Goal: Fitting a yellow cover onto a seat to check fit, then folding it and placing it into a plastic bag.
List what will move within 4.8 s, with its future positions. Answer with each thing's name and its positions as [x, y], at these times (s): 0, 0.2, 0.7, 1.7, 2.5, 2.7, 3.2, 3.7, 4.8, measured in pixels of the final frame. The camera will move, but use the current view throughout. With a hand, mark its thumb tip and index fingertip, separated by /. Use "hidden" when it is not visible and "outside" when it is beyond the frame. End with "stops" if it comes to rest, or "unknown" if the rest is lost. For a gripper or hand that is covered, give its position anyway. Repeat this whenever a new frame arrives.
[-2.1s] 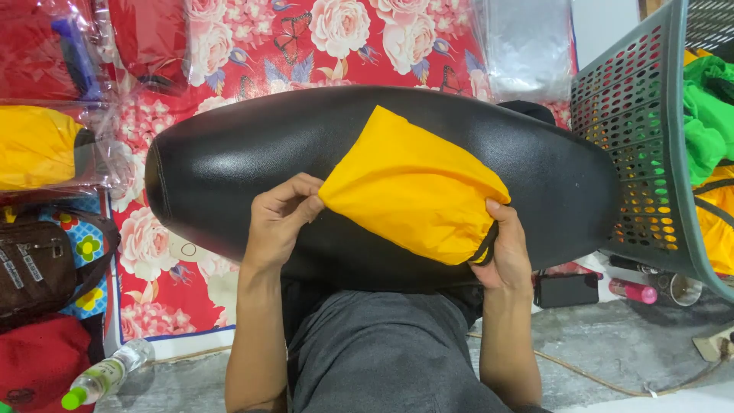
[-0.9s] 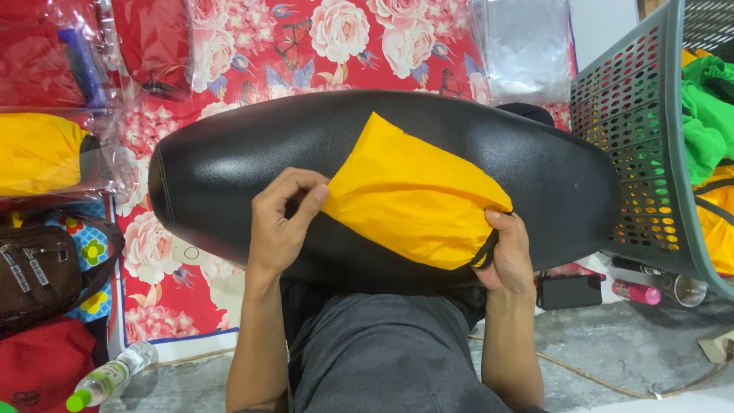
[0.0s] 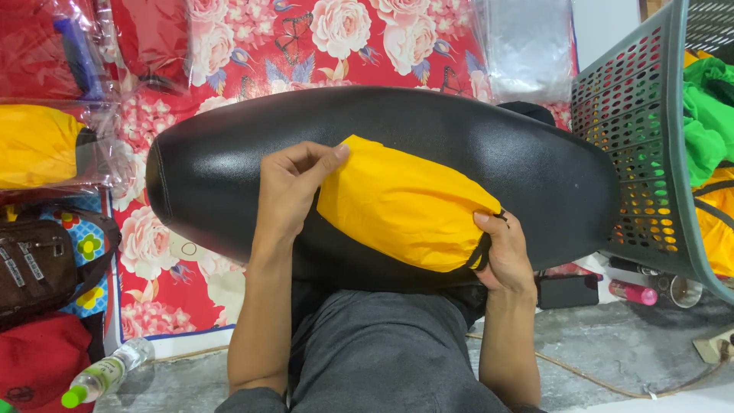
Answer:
folded yellow seat cover: [408, 204] [403, 209] [413, 190] [440, 128] [421, 153] [419, 155] [423, 151] [420, 152] [437, 149]
left hand: [351, 145]/[349, 160] [357, 139]/[357, 155] [344, 209]/[360, 166] [452, 251]/[392, 203] [407, 235]/[403, 221] [413, 233]/[408, 224] [419, 242]/[410, 228] [416, 233]/[410, 235] [413, 236]/[408, 218]
right hand: [473, 207]/[466, 204] [467, 208]/[461, 207] [487, 199]/[470, 192] [495, 196]/[473, 179] [465, 205]/[446, 193] [466, 204]/[446, 193] [466, 205]/[443, 194] [463, 202]/[441, 191] [475, 201]/[456, 193]

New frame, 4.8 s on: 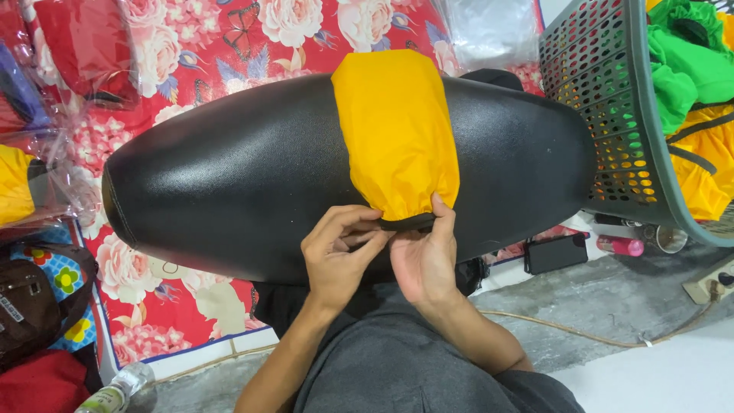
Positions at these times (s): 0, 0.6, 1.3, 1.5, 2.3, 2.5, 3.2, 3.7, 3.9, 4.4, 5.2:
folded yellow seat cover: [397, 135] [393, 133] [374, 135] [375, 134] [357, 179] [367, 179] [382, 181] [396, 173] [403, 165] [495, 126] [486, 199]
left hand: [386, 229]/[377, 212] [379, 227]/[382, 222] [401, 222]/[399, 211] [403, 218]/[400, 211] [336, 183]/[315, 160] [331, 181]/[319, 164] [347, 108]/[340, 139] [323, 116]/[328, 139] [342, 127]/[341, 128] outside [488, 59]/[497, 13]
right hand: [442, 185]/[424, 178] [433, 186]/[417, 176] [425, 183]/[403, 171] [417, 185]/[405, 185] [423, 222]/[414, 198] [409, 220]/[419, 190] [427, 202]/[431, 177] [452, 181]/[445, 162] [456, 173]/[448, 153] [552, 149]/[549, 125] [545, 195]/[527, 185]

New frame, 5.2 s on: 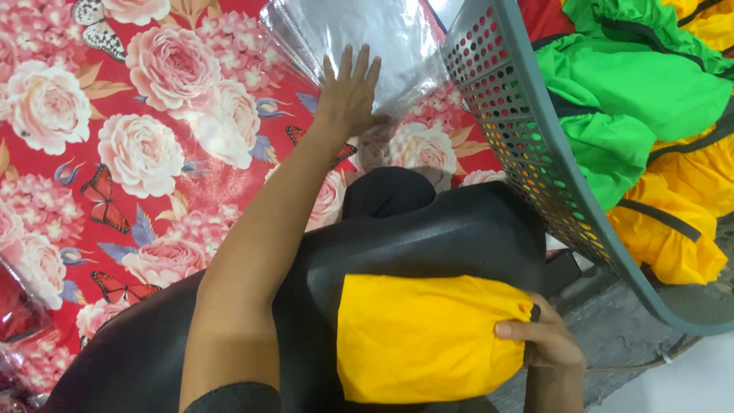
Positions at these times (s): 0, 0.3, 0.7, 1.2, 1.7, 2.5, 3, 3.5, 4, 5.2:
folded yellow seat cover: [431, 338] [428, 338] [429, 331] [433, 316] [433, 324] [432, 308] [504, 302] [422, 349] [409, 365] [433, 371]
clear plastic bag: [367, 48] [364, 53] [368, 57] [357, 51] [361, 58] [169, 296] outside outside outside outside
left hand: [390, 116]/[378, 56] [384, 100]/[382, 90] [353, 21]/[346, 7] [354, 62]/[359, 60] [331, 73]/[343, 63] [75, 317]/[135, 288] outside outside outside outside
right hand: [495, 324]/[475, 292] [492, 322]/[474, 293] [493, 318]/[474, 286] [495, 322]/[482, 278] [497, 326]/[478, 285] [496, 328]/[486, 285] [561, 373]/[560, 305] [497, 409]/[495, 346] outside/[482, 358] outside/[510, 360]

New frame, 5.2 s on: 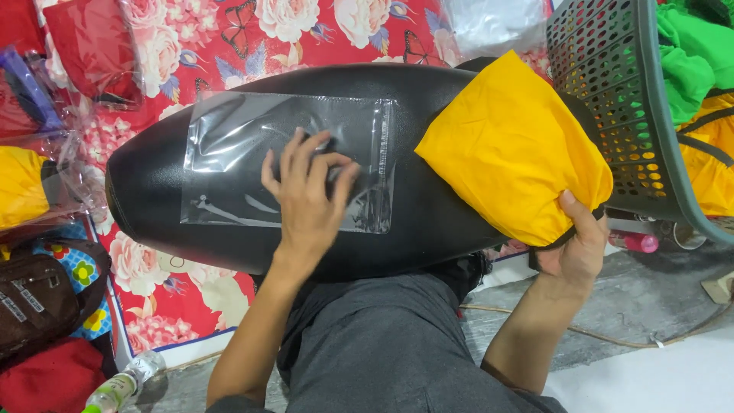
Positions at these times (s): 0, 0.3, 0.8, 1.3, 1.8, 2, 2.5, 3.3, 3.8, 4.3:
folded yellow seat cover: [515, 153] [516, 154] [492, 160] [459, 158] [419, 195] [419, 197] [422, 205] [402, 208] [378, 208] [369, 182]
clear plastic bag: [289, 162] [291, 162] [286, 156] [278, 159] [266, 164] [265, 168] [268, 170] [273, 162] [283, 168] [314, 164]
left hand: [356, 169]/[344, 162] [393, 188]/[364, 149] [352, 173]/[353, 169] [342, 173]/[345, 168] [357, 182]/[343, 168] [376, 175]/[335, 146] [374, 133]/[374, 130] [381, 189]/[378, 144] [384, 203]/[397, 155] [416, 212]/[426, 165]
right hand: [571, 190]/[582, 157] [570, 193]/[583, 159] [547, 196]/[556, 165] [512, 203]/[520, 172] [466, 212]/[464, 191] [467, 212]/[463, 192] [467, 221]/[463, 200] [444, 230]/[445, 194] [422, 236]/[420, 202] [417, 221]/[420, 195]

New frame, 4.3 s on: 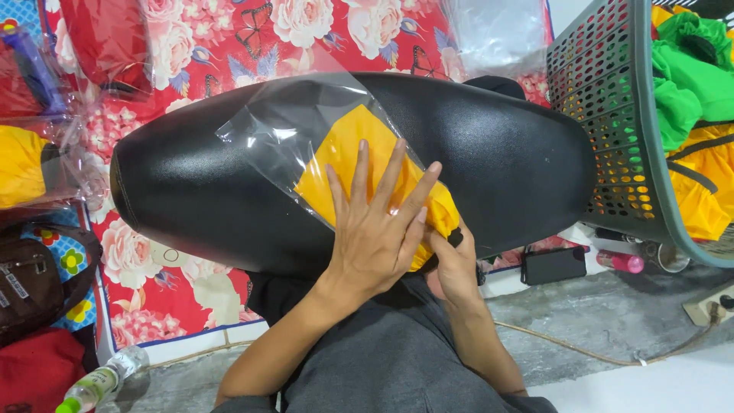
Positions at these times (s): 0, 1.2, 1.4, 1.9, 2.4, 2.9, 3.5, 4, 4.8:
folded yellow seat cover: [376, 184] [365, 148] [369, 145] [372, 141] [401, 160] [391, 155] [395, 155] [393, 158] [390, 153]
clear plastic bag: [329, 161] [364, 154] [367, 154] [365, 157] [404, 175] [400, 172] [404, 171] [400, 174] [397, 169]
left hand: [425, 213]/[437, 168] [472, 252]/[473, 200] [443, 261]/[440, 200] [426, 242]/[450, 216] [447, 282]/[473, 257] [453, 280]/[477, 260] [425, 209]/[424, 155] [430, 197]/[426, 125] [440, 211]/[450, 144]
right hand: [421, 224]/[424, 199] [421, 188]/[425, 171] [425, 188]/[429, 175] [439, 188]/[446, 176] [440, 192]/[449, 181] [419, 185]/[441, 172] [420, 179]/[455, 175] [423, 177]/[455, 178] [434, 185]/[447, 179]

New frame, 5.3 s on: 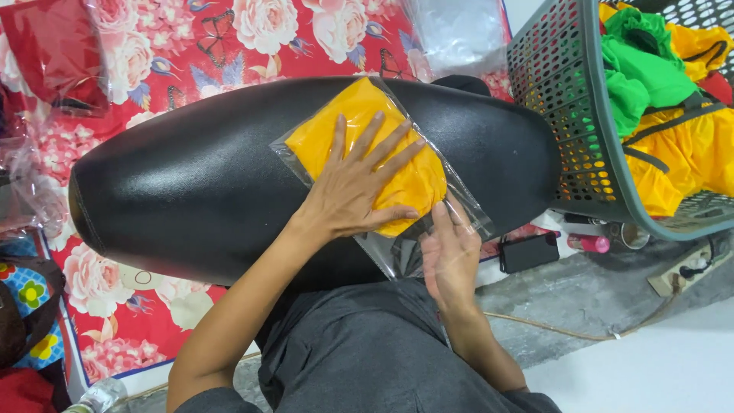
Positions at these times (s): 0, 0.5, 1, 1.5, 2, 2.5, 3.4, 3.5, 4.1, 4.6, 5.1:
left hand: [420, 216]/[424, 145] [421, 217]/[426, 144] [439, 249]/[459, 182] [449, 257]/[472, 197] [441, 247]/[462, 207] [441, 241]/[434, 201] [441, 249]/[448, 207] [444, 250]/[447, 209] [445, 251]/[446, 211] [446, 250]/[454, 207] [444, 248]/[452, 204]
right hand: [436, 204]/[440, 179] [429, 229]/[442, 190] [436, 219]/[451, 188] [495, 246]/[489, 242] [415, 185]/[409, 174] [347, 214]/[325, 158] [328, 198]/[302, 155] [326, 197]/[299, 154] [331, 189]/[311, 129] [350, 173]/[337, 111] [361, 193]/[331, 148]

